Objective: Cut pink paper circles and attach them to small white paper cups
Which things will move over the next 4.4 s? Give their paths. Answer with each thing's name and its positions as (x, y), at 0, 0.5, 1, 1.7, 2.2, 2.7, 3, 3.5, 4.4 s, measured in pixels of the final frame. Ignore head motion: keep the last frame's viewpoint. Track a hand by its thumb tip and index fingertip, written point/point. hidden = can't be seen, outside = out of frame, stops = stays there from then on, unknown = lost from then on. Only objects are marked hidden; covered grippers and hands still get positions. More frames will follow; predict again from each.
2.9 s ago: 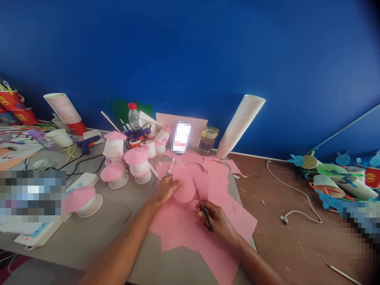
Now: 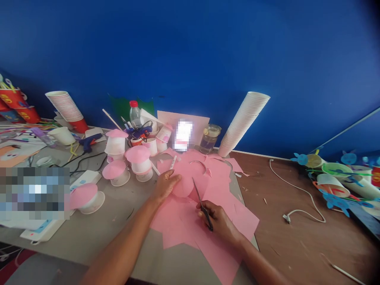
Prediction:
black-handled scissors: (201, 204) (201, 205) (227, 198) (224, 193) (219, 192) (212, 201) (208, 202) (202, 205) (201, 200)
pink paper circle: (183, 183) (182, 181) (185, 185) (197, 178) (192, 180) (183, 175) (180, 174) (181, 175) (185, 179)
left hand: (182, 176)/(179, 178) (181, 173)/(180, 171) (183, 177)/(180, 171) (184, 176)/(193, 174) (196, 190)/(198, 183) (188, 179)/(191, 181) (186, 177)/(190, 179) (186, 177)/(188, 179) (191, 181)/(194, 185)
right hand: (197, 210)/(197, 212) (197, 211)/(198, 212) (219, 196)/(218, 186) (214, 194)/(219, 186) (209, 194)/(214, 186) (207, 211)/(204, 200) (201, 210)/(198, 202) (198, 214)/(195, 206) (196, 207)/(195, 202)

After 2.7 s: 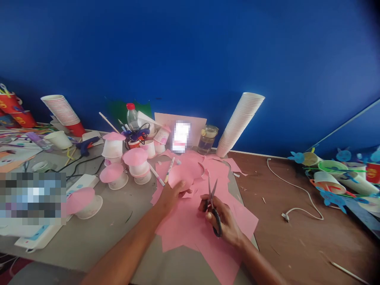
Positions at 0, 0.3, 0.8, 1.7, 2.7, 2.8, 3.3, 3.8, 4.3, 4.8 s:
black-handled scissors: (211, 202) (207, 203) (201, 206) (200, 202) stops
pink paper circle: (181, 177) (179, 176) (179, 177) (184, 180) stops
left hand: (186, 180)/(190, 182) (184, 179)/(188, 181) (184, 179)/(187, 180) (189, 183)/(192, 186) (190, 186)/(192, 191) (190, 186)/(193, 190) (192, 186)/(196, 190) (192, 186)/(195, 194) stops
right hand: (206, 213)/(203, 201) (199, 212)/(197, 203) (197, 216)/(195, 207) (194, 209)/(194, 203) (196, 206)/(196, 202) (196, 206)/(196, 202) (196, 205)/(197, 203) stops

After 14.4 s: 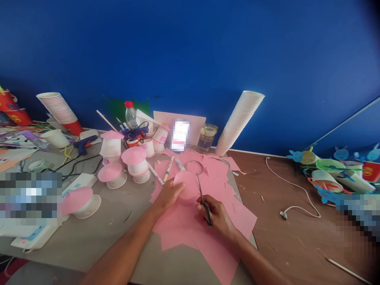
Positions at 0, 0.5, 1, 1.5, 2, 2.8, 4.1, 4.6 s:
black-handled scissors: (202, 200) (202, 200) (210, 195) (214, 187) (216, 185) (206, 196) stops
pink paper circle: (186, 184) (186, 184) (185, 182) (180, 176) (182, 178) (184, 180) (187, 181) (188, 182)
left hand: (185, 183)/(177, 189) (185, 183)/(176, 189) (185, 181)/(184, 187) (179, 175)/(182, 174) (183, 181)/(181, 182) (185, 182)/(185, 190) (189, 185)/(187, 194) (189, 186)/(187, 196)
right hand: (197, 204)/(198, 204) (197, 205)/(198, 205) (202, 197)/(203, 196) (214, 194)/(215, 183) (214, 189)/(211, 182) (205, 202)/(199, 195) (203, 200)/(199, 199) (203, 200)/(199, 199)

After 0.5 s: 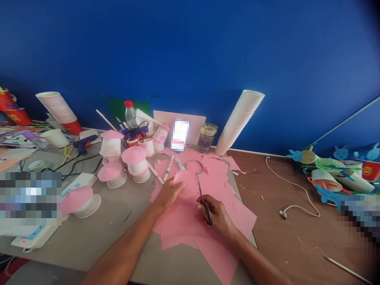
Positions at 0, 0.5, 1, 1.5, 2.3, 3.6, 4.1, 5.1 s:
black-handled scissors: (202, 199) (210, 195) (214, 186) (216, 184) (206, 195) stops
pink paper circle: (186, 184) (185, 182) (180, 176) (182, 178) (184, 180) (187, 181) stops
left hand: (185, 183)/(176, 188) (185, 180)/(184, 187) (179, 174)/(182, 174) (183, 180)/(181, 182) (185, 182)/(185, 190) (189, 185)/(187, 194) (189, 185)/(187, 195) (189, 185)/(183, 193)
right hand: (197, 204)/(198, 204) (202, 197)/(203, 196) (214, 193)/(215, 182) (214, 188)/(211, 182) (205, 201)/(199, 195) (203, 199)/(199, 199) stops

